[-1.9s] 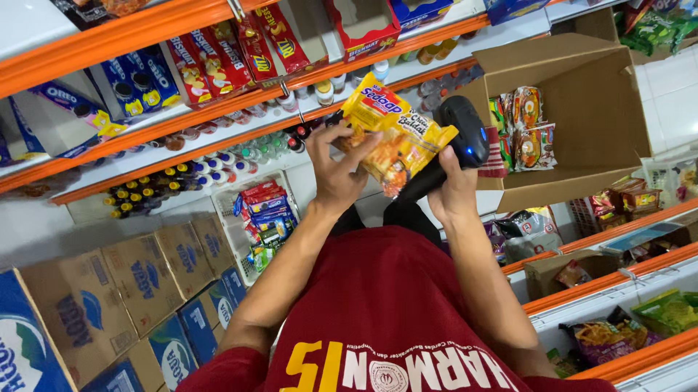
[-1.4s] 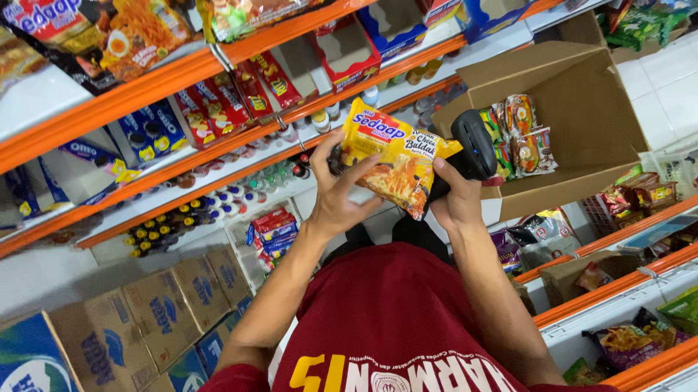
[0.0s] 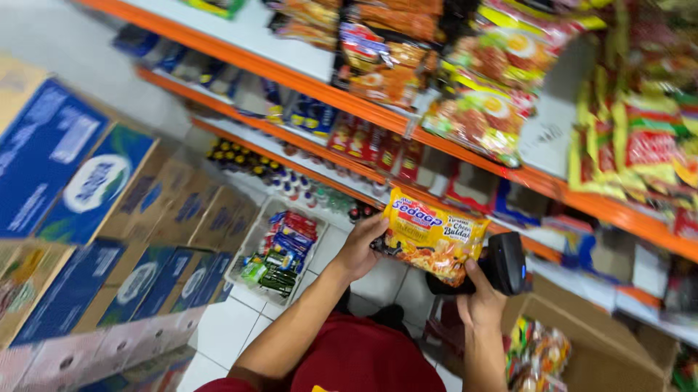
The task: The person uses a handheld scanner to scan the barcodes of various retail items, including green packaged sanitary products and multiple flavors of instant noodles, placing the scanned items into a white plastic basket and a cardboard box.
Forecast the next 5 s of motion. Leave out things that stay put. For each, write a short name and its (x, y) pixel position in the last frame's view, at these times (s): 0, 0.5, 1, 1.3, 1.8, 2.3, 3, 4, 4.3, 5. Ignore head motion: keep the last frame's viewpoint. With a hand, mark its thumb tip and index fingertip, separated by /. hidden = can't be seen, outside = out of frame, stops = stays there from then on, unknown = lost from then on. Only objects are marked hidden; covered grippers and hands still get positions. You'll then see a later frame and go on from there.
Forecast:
black handheld barcode scanner: (502, 265) (405, 196) (331, 96) (297, 41) outside (283, 1) (362, 180) outside (547, 371) (517, 362)
yellow Mie Sedaap noodle packet: (432, 234) (338, 184) (268, 62) outside outside outside outside hidden hidden hidden
left hand: (385, 222)/(403, 218) (296, 186)/(303, 164) (242, 70)/(244, 44) outside outside outside (317, 134)/(322, 131) (493, 361)/(508, 362) (492, 358)/(505, 358) (499, 365)/(510, 360)
right hand: (466, 265)/(490, 245) (374, 202)/(384, 187) (301, 98)/(317, 88) (273, 58)/(288, 49) (253, 11)/outside (263, 15)/outside (335, 190)/(352, 166) outside/(571, 387) (542, 371)/(543, 375) (507, 359)/(526, 378)

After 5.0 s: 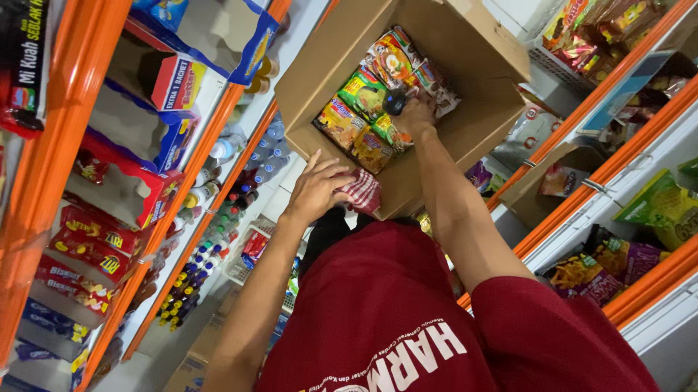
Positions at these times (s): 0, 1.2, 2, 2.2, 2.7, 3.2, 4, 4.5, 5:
black handheld barcode scanner: (397, 101) (428, 125) (442, 141) (447, 141) (372, 191) (334, 202) (58, 391) outside outside
white Indomie noodle packet: (436, 93) (336, 138) (358, 140) (355, 132) (322, 123) (231, 199) outside outside outside
left hand: (352, 200)/(354, 180) (312, 155)/(315, 145) (343, 164)/(339, 149) (337, 160)/(332, 143) (307, 151)/(300, 134) (238, 232)/(215, 223) outside outside outside
right hand: (390, 115)/(416, 95) (405, 146)/(409, 120) (407, 161)/(422, 138) (414, 157)/(426, 138) (357, 212)/(363, 185) (308, 224)/(309, 211) outside/(47, 386) outside outside

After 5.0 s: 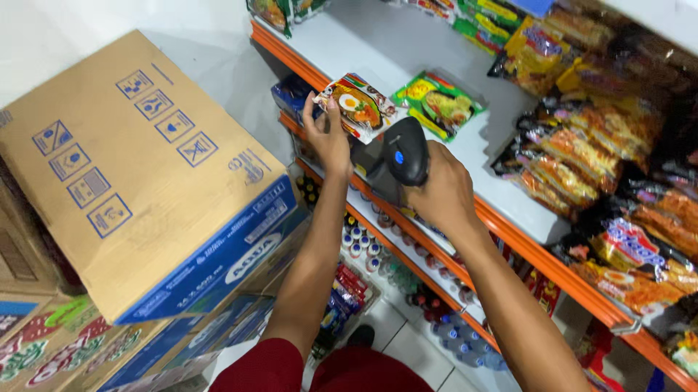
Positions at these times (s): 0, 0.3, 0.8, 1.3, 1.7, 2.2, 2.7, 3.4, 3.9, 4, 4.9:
black handheld barcode scanner: (405, 152) (377, 111) (330, 88) (321, 71) (337, 104) (513, 371) outside outside outside outside outside
white Indomie noodle packet: (358, 107) (356, 76) (353, 62) (345, 44) (333, 41) stops
left hand: (331, 103)/(313, 92) (339, 89)/(308, 76) (345, 100)/(316, 76) (336, 102)/(325, 81) (343, 108)/(328, 91) (493, 312)/(500, 305) outside outside outside outside outside
right hand: (405, 179)/(417, 152) (388, 139)/(395, 112) (341, 108)/(339, 65) (333, 93)/(329, 43) (352, 132)/(358, 103) (488, 373)/(495, 368) outside outside outside outside outside

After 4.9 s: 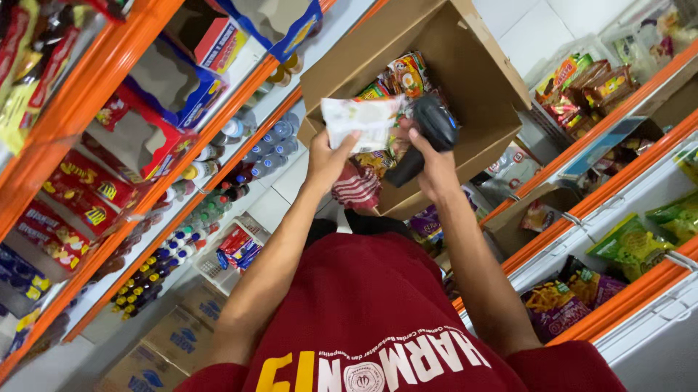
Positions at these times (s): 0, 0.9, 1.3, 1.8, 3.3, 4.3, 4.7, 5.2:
black handheld barcode scanner: (431, 127) (399, 158) (372, 177) (234, 229) outside outside outside (4, 370)
white Indomie noodle packet: (363, 122) (338, 114) (330, 120) (172, 221) outside outside outside outside
left hand: (360, 139)/(356, 122) (332, 137)/(333, 119) (322, 144)/(320, 123) (177, 264)/(179, 238) outside outside outside outside
right hand: (408, 138)/(399, 123) (385, 173)/(387, 168) (366, 206)/(366, 195) (219, 253)/(220, 235) outside outside outside (31, 379)/(4, 373)

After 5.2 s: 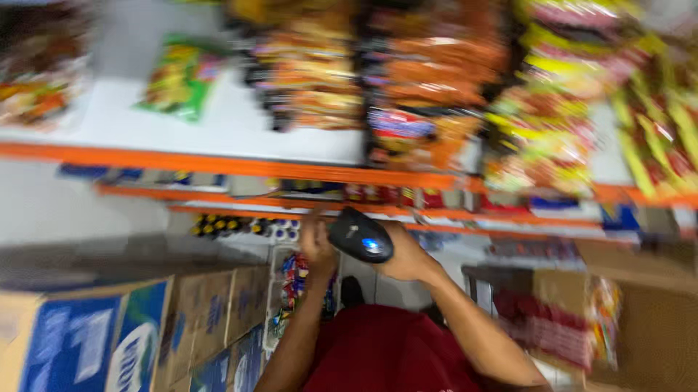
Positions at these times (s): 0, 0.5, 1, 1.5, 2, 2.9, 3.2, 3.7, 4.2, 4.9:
black handheld barcode scanner: (360, 236) (592, 315) (642, 326) (602, 318) (664, 335) outside (673, 325) (546, 313) (531, 323) (375, 273)
white Indomie noodle packet: (610, 345) (610, 345) (610, 345) (610, 345) (610, 345) (550, 285) (525, 264) (474, 232) (455, 234) (311, 265)
left hand: (320, 221)/(323, 205) (551, 305)/(568, 294) (563, 337)/(585, 318) (578, 336)/(598, 324) (624, 340)/(650, 318) (617, 298)/(608, 290) (569, 276)/(568, 269) (487, 256)/(490, 244) (466, 271)/(468, 255) (339, 314)/(308, 309)
right hand: (363, 258)/(360, 238) (571, 316)/(575, 305) (630, 322)/(627, 323) (600, 306)/(589, 305) (652, 335)/(647, 327) (675, 336)/(695, 328) (625, 325)/(649, 312) (524, 325)/(525, 320) (514, 342)/(514, 335) (354, 307)/(345, 274)

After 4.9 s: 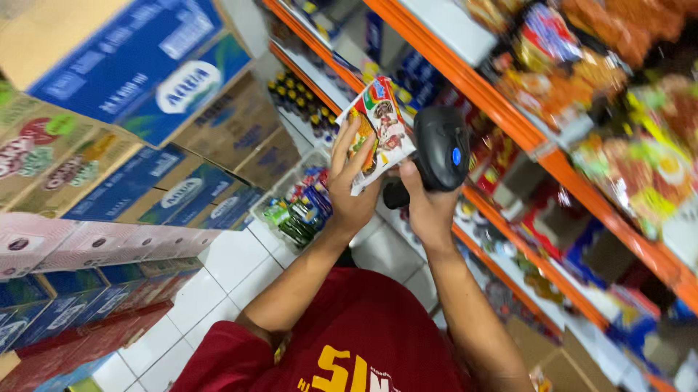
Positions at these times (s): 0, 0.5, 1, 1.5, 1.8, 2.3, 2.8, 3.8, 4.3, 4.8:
black handheld barcode scanner: (440, 149) outside outside outside outside outside outside outside (450, 191) outside
white Indomie noodle packet: (376, 133) outside outside outside outside outside outside outside hidden hidden
left hand: (382, 162)/(369, 132) outside outside outside outside outside outside outside (424, 167)/(424, 167) (521, 349)/(519, 349)
right hand: (402, 161)/(414, 134) outside outside outside outside outside outside outside (426, 206)/(440, 187) (522, 389)/(530, 387)

